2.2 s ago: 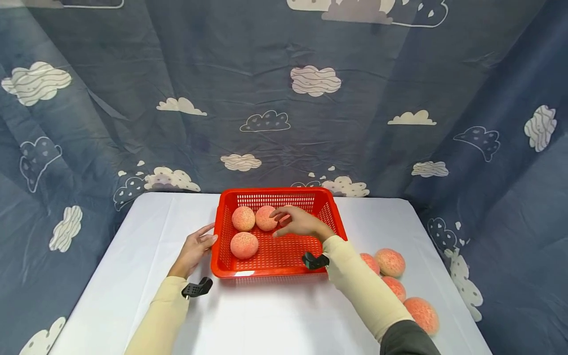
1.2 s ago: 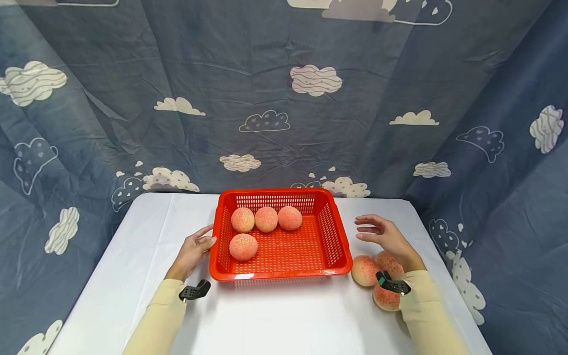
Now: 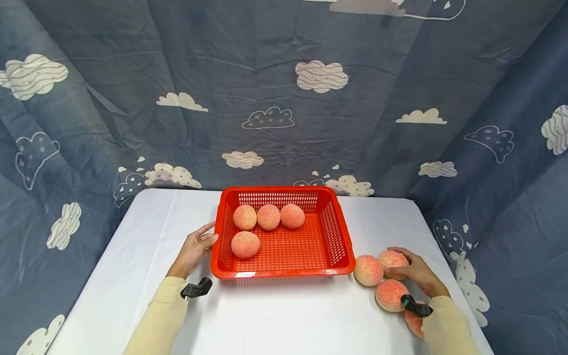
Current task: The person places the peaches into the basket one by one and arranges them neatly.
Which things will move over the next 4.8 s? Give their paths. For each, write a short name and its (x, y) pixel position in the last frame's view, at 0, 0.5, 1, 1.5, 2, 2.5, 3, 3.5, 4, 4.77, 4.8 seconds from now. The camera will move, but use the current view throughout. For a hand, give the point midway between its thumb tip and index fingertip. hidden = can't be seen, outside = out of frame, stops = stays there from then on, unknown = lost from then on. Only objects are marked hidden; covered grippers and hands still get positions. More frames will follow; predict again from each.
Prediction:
pink-yellow peach: (393, 264) (395, 259) (391, 242) (371, 228) (346, 220) (319, 219) (292, 223) (273, 236) (271, 241) stops
right hand: (393, 258) (397, 251) (395, 233) (376, 221) (350, 212) (324, 213) (296, 219) (278, 233) stops

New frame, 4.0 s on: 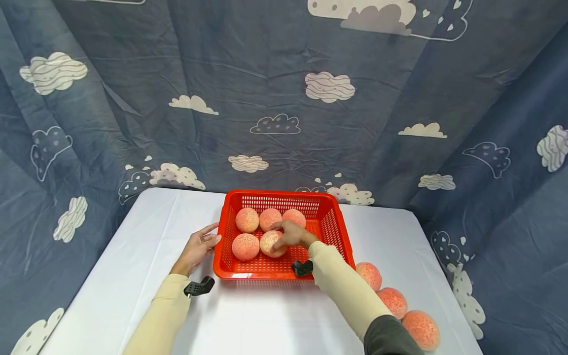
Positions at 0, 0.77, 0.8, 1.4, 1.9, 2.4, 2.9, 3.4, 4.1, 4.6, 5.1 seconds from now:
pink-yellow peach: (368, 276) (368, 276) (368, 276) (368, 276) (368, 276) (368, 276) (368, 276) (375, 277) (374, 270) (376, 252) (373, 232)
right hand: (278, 240) (279, 239) (280, 239) (306, 230) (336, 230) (365, 240) (370, 259) (369, 271) (369, 264) (372, 244) (372, 225)

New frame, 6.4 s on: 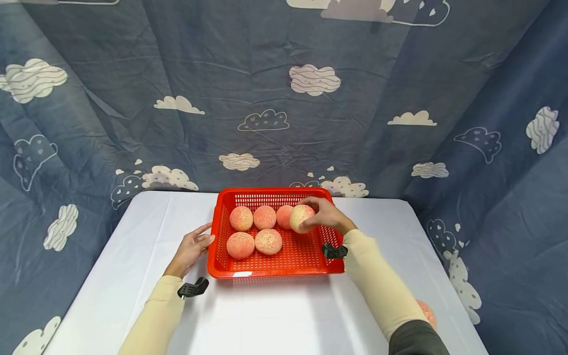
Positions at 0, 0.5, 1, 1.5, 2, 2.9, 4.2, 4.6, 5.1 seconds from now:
pink-yellow peach: (303, 219) (296, 231) (293, 237) (294, 238) (299, 235) stops
pink-yellow peach: (389, 292) (389, 292) (389, 292) (389, 292) (389, 292) (389, 292) (383, 280) (378, 262) (369, 239)
right hand: (306, 215) (300, 229) (298, 236) (302, 230) (325, 221) (376, 261) (382, 275) (379, 254) (371, 233)

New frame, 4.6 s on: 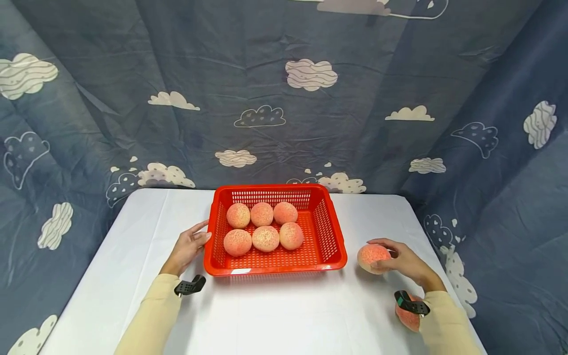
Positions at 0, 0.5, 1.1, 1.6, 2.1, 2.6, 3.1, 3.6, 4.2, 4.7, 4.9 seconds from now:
pink-yellow peach: (375, 258) (366, 236) (328, 230) (299, 234) (279, 251) (283, 252) stops
right hand: (376, 250) (368, 229) (332, 224) (302, 229) (285, 245) (288, 250) (291, 246) (309, 236) (346, 229) (385, 248) (399, 262)

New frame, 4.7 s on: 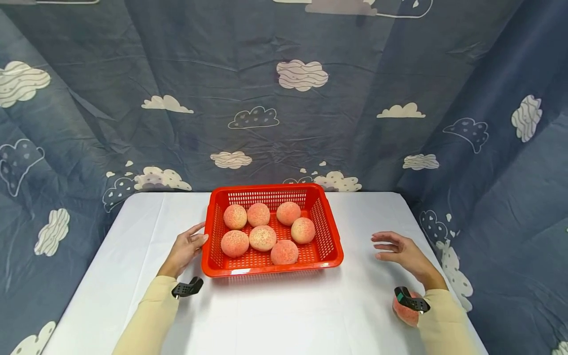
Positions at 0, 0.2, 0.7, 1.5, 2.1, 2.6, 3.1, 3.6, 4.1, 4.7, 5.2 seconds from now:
pink peach: (407, 309) (407, 309) (411, 308) (402, 295) (377, 260) (359, 239) (336, 230) (317, 236) (310, 246) stops
right hand: (380, 244) (394, 258) (409, 291) (401, 283) (380, 250) (363, 229) (341, 221) (321, 230) (313, 242) (314, 252) (310, 249)

